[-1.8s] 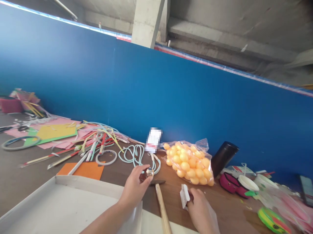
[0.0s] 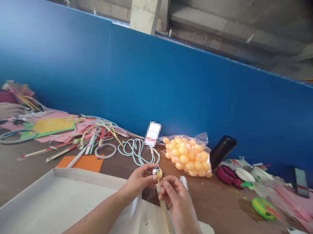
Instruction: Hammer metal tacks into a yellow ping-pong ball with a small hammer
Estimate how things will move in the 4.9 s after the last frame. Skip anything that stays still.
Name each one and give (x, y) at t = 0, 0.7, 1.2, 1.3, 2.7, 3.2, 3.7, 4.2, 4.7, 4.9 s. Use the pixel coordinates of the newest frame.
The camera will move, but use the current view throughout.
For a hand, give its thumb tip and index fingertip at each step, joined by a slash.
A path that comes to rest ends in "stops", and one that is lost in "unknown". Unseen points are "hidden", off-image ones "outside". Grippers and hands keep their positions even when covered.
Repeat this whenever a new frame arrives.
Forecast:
yellow ping-pong ball studded with tacks: (157, 173) (160, 177) (160, 177) (160, 178) (161, 178) (161, 180) (159, 174) (156, 170) (148, 161) (147, 162)
small wooden-handled hammer: (164, 208) (164, 208) (164, 208) (164, 208) (164, 208) (164, 208) (164, 208) (164, 192) (168, 180) (165, 182)
left hand: (158, 176)/(159, 167) (160, 181)/(162, 170) (161, 181)/(162, 171) (161, 182)/(162, 171) (161, 184)/(162, 172) (163, 186)/(163, 174) (160, 177)/(160, 167) (157, 174)/(156, 163) (150, 165)/(147, 156) (150, 164)/(146, 156)
right hand: (166, 180)/(163, 182) (165, 180)/(163, 182) (165, 180)/(164, 184) (165, 180)/(165, 185) (165, 181)/(166, 185) (166, 182)/(169, 189) (165, 198)/(167, 200) (165, 203)/(164, 200) (167, 192)/(170, 180) (163, 193)/(165, 180)

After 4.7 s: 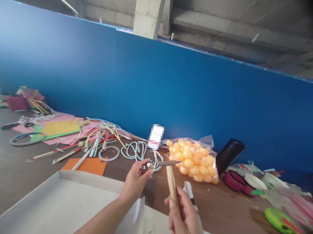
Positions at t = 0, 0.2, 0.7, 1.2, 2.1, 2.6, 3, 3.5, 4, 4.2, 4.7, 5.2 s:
yellow ping-pong ball studded with tacks: (151, 165) (150, 166) (151, 166) (152, 167) (150, 168) (149, 167) (150, 167) (153, 169) (152, 169) (153, 171) (152, 169) (154, 172)
small wooden-handled hammer: (172, 187) (168, 189) (175, 187) (174, 190) (173, 192) (171, 192) (172, 192) (174, 193) (172, 194) (173, 193) (172, 193) (175, 192)
left hand: (153, 169)/(150, 160) (153, 168)/(149, 160) (153, 169)/(150, 160) (154, 171)/(150, 160) (153, 167)/(149, 162) (152, 165)/(149, 161) (152, 166)/(150, 161) (155, 172)/(152, 163) (155, 174)/(152, 164) (154, 175)/(152, 164) (153, 175)/(152, 164) (153, 176)/(154, 166)

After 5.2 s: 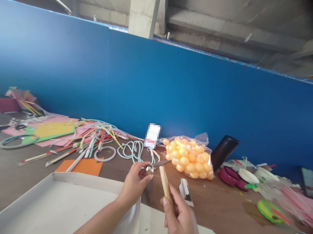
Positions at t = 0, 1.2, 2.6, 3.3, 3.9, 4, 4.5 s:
small wooden-handled hammer: (166, 188) (166, 189) (166, 188) (166, 188) (181, 184) (186, 184) (204, 194)
right hand: (166, 197)/(166, 183) (165, 197)/(166, 183) (165, 197)/(166, 184) (165, 197)/(166, 183) (178, 194)/(183, 183) (183, 194)/(187, 182) (197, 191)/(197, 186)

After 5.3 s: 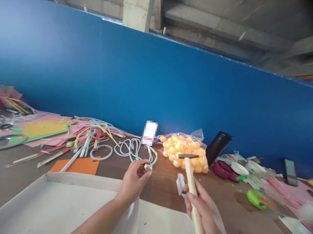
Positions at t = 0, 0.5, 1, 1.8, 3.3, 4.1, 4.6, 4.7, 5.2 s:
yellow ping-pong ball studded with tacks: (148, 167) (143, 163) (146, 165) (150, 166) (158, 178) (158, 179) stops
small wooden-handled hammer: (192, 183) (163, 198) (162, 209) stops
small metal tack: hidden hidden hidden (188, 170) (162, 179) (161, 181) stops
left hand: (148, 171)/(149, 161) (145, 165)/(142, 157) (147, 167)/(146, 159) (151, 169)/(149, 160) (158, 182)/(160, 171) (159, 186)/(161, 174) stops
right hand: (187, 190)/(184, 182) (169, 194)/(165, 192) (189, 184)/(185, 186) (189, 172)/(189, 172) (165, 180)/(163, 180) (165, 180)/(164, 185) stops

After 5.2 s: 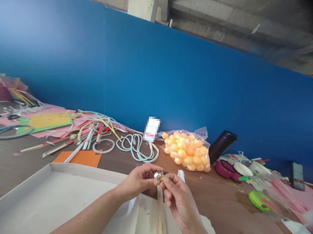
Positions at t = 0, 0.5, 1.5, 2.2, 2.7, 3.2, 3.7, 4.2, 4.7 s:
yellow ping-pong ball studded with tacks: (158, 176) (159, 179) (151, 163) (148, 161) stops
small wooden-handled hammer: (161, 204) (161, 204) (159, 193) (165, 178) (165, 178) (164, 180) (163, 180) (170, 177) (165, 180)
left hand: (160, 182)/(162, 171) (160, 184)/(163, 172) (150, 164)/(153, 156) (150, 162)/(149, 154) stops
right hand: (165, 176)/(165, 181) (164, 179)/(165, 183) (159, 202)/(161, 194) (165, 185)/(166, 169) (165, 186)/(167, 170) (165, 187)/(165, 171) (165, 187)/(165, 171) (170, 186)/(172, 171) (166, 189)/(167, 173)

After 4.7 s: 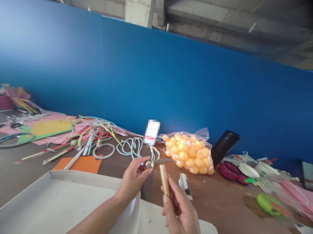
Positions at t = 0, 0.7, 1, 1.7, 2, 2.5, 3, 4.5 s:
left hand: (149, 168)/(150, 158) (149, 168)/(149, 158) (149, 169)/(149, 159) (147, 164)/(148, 156) (146, 162)/(149, 157) (148, 164)/(149, 158) (146, 161)/(147, 158) (151, 168)/(150, 160)
right hand: (167, 195)/(168, 177) (166, 195)/(167, 177) (165, 195)/(167, 177) (171, 190)/(174, 176) (169, 193)/(172, 176) (164, 196)/(166, 179) (167, 197)/(168, 178) (166, 194)/(169, 178)

